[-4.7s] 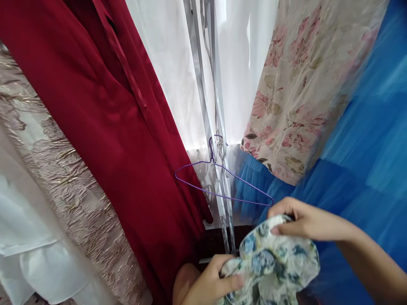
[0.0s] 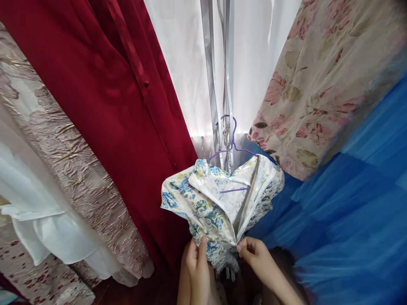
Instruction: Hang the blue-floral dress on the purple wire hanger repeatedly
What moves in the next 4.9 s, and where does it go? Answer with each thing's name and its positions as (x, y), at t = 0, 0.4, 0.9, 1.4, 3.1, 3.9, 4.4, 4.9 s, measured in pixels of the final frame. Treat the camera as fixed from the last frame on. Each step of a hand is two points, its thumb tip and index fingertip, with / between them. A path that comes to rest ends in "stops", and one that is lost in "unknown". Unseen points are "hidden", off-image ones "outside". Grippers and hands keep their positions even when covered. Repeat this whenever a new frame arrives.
blue-floral dress: (219, 212) (229, 212) (231, 210) (226, 208) (241, 212) (255, 216) (256, 267) (266, 269)
right hand: (236, 244)/(240, 254) (231, 248)/(240, 263) (230, 243)/(236, 259) (243, 166)/(238, 171) (249, 215)/(244, 206) (264, 194)/(261, 202) unknown

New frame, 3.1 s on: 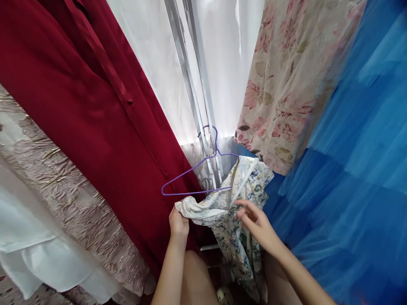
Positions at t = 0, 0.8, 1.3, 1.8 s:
blue-floral dress: (232, 212) (244, 213) (244, 260) (253, 261)
left hand: (181, 200)/(182, 201) (253, 235)/(258, 242) (250, 220)/(253, 228) unknown
right hand: (238, 213)/(233, 206) (253, 192)/(251, 200) unknown

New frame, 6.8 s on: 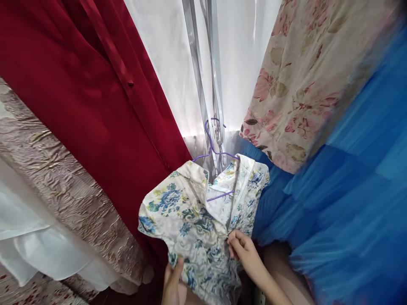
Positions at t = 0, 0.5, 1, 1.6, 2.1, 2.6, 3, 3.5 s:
blue-floral dress: (207, 225) (219, 209) (218, 213) (220, 223) (230, 211) (234, 246) (274, 281) (226, 230)
left hand: (175, 255)/(170, 253) (229, 247)/(231, 253) (240, 255)/(240, 264) (206, 158)/(208, 161) (159, 193)/(161, 198) (277, 280)/(281, 285) (256, 268)/(259, 258) (190, 217)/(188, 222)
right hand: (229, 235)/(230, 246) (227, 236)/(230, 251) (219, 163)/(216, 172) (222, 179)/(224, 188) (230, 226)/(233, 234) (241, 228)/(239, 236) (274, 263)/(276, 277) (245, 166)/(244, 162)

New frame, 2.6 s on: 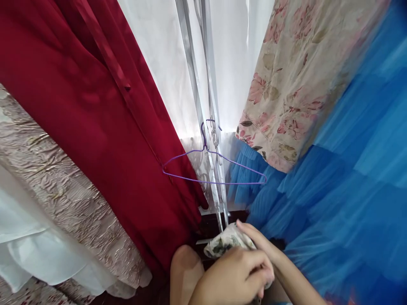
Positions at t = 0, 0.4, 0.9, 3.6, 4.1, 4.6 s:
blue-floral dress: (230, 244) (267, 275) (222, 228) hidden hidden (225, 209)
left hand: (269, 273)/(274, 278) (250, 264)/(254, 254) (187, 217)/(185, 222) unknown
right hand: (237, 227)/(235, 234) (267, 258)/(268, 270) (239, 167)/(238, 163) unknown

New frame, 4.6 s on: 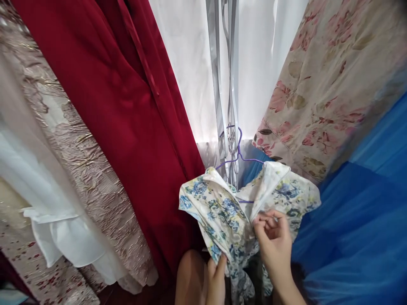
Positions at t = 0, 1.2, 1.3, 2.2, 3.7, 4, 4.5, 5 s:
blue-floral dress: (240, 220) (244, 212) (242, 211) (241, 230) (264, 231) (263, 262) (252, 241) (220, 225)
right hand: (255, 220)/(262, 217) (249, 245)/(254, 264) (251, 233)/(256, 252) (247, 179)/(249, 186) unknown

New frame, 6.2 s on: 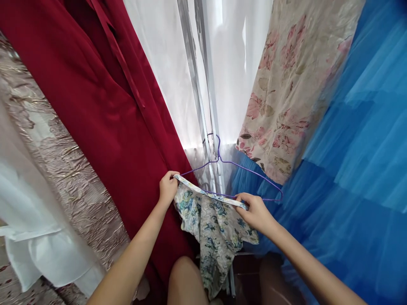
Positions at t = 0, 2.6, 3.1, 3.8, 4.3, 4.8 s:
blue-floral dress: (215, 229) hidden (206, 230) (211, 222) (213, 217) (211, 221)
purple wire hanger: (223, 176) hidden (207, 171) stops

